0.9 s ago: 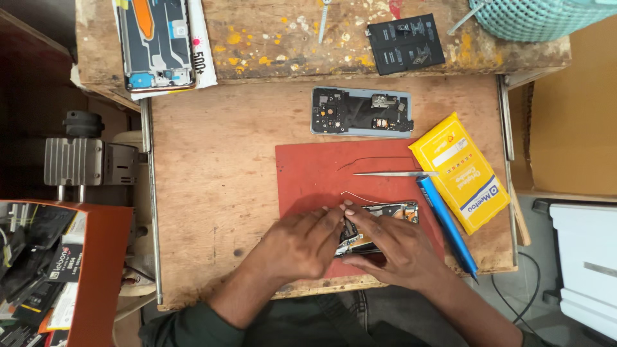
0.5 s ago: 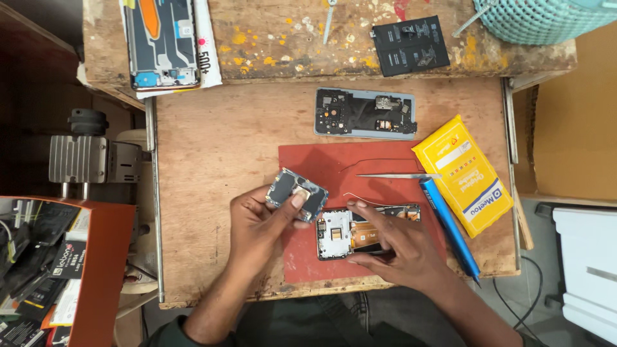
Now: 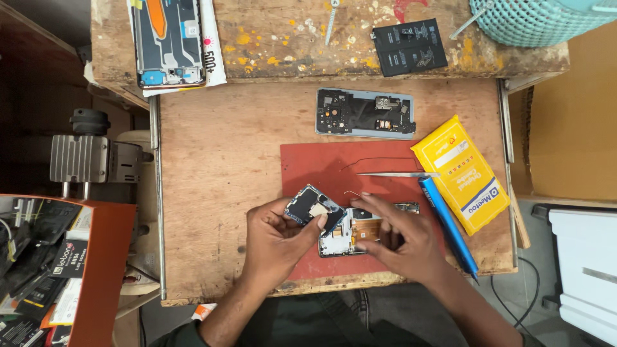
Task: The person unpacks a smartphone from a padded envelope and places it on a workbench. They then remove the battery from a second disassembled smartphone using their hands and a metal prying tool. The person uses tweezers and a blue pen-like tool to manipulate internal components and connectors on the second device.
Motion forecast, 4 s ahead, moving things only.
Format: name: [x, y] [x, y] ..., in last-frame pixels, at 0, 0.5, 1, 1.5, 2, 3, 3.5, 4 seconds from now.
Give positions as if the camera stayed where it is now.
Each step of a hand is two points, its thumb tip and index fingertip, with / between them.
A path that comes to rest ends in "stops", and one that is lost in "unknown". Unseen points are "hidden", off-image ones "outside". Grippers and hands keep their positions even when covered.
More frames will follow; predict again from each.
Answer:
small phone circuit board: [314, 209] [293, 197] [295, 167] [299, 181] stops
metal tweezers: [400, 174] [400, 174] [400, 174] [400, 174] [400, 174] [400, 174] [400, 174] [382, 174]
left hand: [321, 219]/[321, 214] [299, 201]/[301, 190] [280, 173]/[294, 158] [286, 210]/[300, 181] [299, 209]/[291, 173] [329, 270]/[304, 208] [331, 265]/[313, 204] [330, 257]/[315, 201]
right hand: [360, 245]/[367, 192] [400, 217]/[400, 182] [394, 232]/[390, 198] [333, 191]/[333, 178] [384, 203]/[380, 188] [362, 230]/[360, 215] [381, 195]/[378, 182] [391, 177]/[387, 169]

